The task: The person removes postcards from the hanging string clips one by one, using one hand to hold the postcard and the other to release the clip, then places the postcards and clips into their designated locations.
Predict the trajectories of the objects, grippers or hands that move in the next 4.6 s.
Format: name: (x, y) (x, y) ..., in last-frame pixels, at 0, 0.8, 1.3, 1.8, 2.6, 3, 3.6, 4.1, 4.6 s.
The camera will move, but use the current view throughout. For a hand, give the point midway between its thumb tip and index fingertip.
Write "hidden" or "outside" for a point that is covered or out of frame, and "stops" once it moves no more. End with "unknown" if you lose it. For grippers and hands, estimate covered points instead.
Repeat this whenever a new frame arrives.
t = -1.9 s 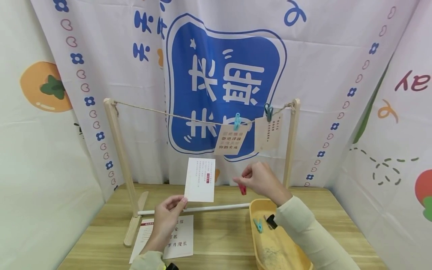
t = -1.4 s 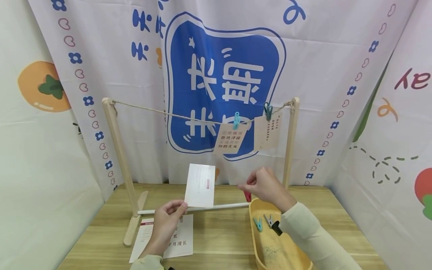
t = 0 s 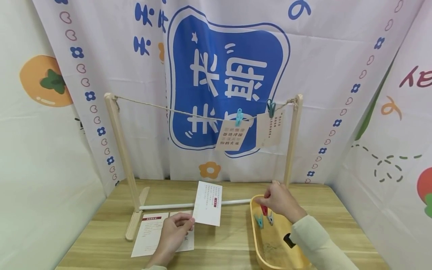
white postcard with small text and red label: (208, 203) (209, 215) (210, 220) (210, 224) (213, 226) stops
red clothespin: (265, 209) (273, 211) (279, 212) (281, 214) (283, 217) hidden hidden hidden hidden
left hand: (188, 218) (191, 228) (192, 233) (192, 236) (194, 242) (194, 243) (194, 245) (193, 245) (192, 241)
right hand: (255, 203) (265, 205) (269, 204) stops

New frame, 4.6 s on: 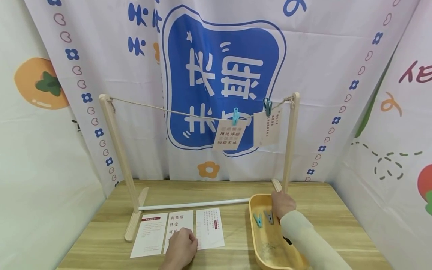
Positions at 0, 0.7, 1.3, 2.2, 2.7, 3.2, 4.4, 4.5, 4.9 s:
left hand: (190, 242) (191, 234) (192, 224) (192, 210) (194, 198) (196, 186) (198, 160) (200, 159) (203, 154)
right hand: (269, 204) (264, 203) (259, 199) (255, 186) (251, 176) (246, 166) (240, 142) (240, 138) (238, 127)

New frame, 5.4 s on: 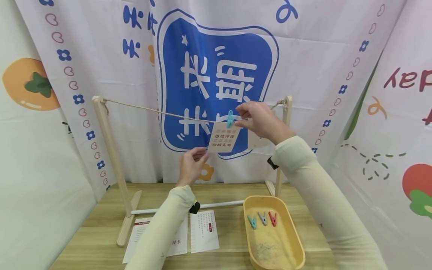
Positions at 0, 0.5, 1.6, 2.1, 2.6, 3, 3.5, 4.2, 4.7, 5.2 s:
postcard with four rows of red and pale characters: (224, 137) (224, 138) (222, 136) (221, 137) (219, 137) (218, 138) (218, 140) (217, 144) (215, 146) (211, 150)
light blue clothespin: (230, 119) (230, 118) (229, 117) (231, 113) (230, 113) (230, 120) (233, 129) (237, 141) (241, 147) (242, 154)
left hand: (203, 152) (202, 152) (199, 151) (198, 152) (197, 153) (197, 154) (197, 156) (195, 161) (194, 165) (190, 169)
right hand: (230, 119) (224, 115) (226, 111) (230, 109) (226, 112) (224, 118) (225, 126) (228, 137) (232, 144) (232, 149)

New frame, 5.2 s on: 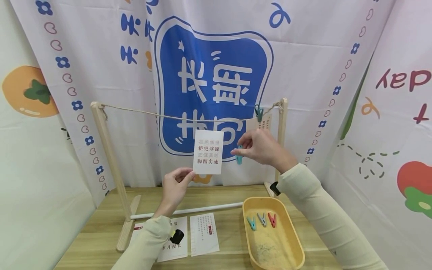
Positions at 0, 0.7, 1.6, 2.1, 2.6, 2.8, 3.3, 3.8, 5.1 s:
postcard with four rows of red and pale characters: (209, 152) (208, 158) (211, 169) (211, 178) (212, 186) (213, 189) (214, 195) (216, 200) (221, 216)
light blue clothespin: (239, 155) (243, 168) (251, 185) (253, 195) (254, 204) (255, 208) (256, 215) (257, 221) (261, 234)
left hand: (189, 171) (189, 178) (192, 189) (192, 197) (194, 205) (195, 209) (196, 213) (198, 219) (203, 233)
right hand: (229, 151) (233, 163) (241, 180) (243, 190) (245, 197) (245, 201) (247, 208) (248, 213) (253, 225)

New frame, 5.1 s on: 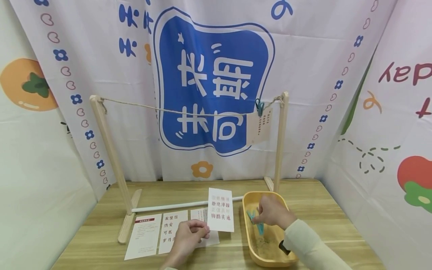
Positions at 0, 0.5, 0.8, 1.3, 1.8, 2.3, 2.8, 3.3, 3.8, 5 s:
postcard with four rows of red and pale characters: (221, 210) (223, 216) (225, 220) (229, 221) (230, 223) (231, 223) stops
light blue clothespin: (261, 228) (260, 233) (259, 235) (259, 236) (258, 238) stops
left hand: (203, 227) (206, 232) (208, 235) (212, 237) (216, 238) (219, 239) (221, 239) (220, 241) (219, 241) (214, 227)

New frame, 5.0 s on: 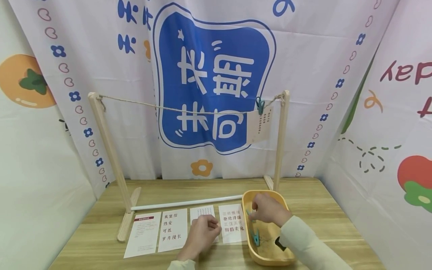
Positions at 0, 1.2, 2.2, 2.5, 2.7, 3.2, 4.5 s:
left hand: (214, 226) (212, 216) (214, 203) (215, 202) (216, 201) (220, 196) (227, 181)
right hand: (248, 216) (246, 198) (247, 186) (248, 183) (249, 182) (251, 177) (257, 157)

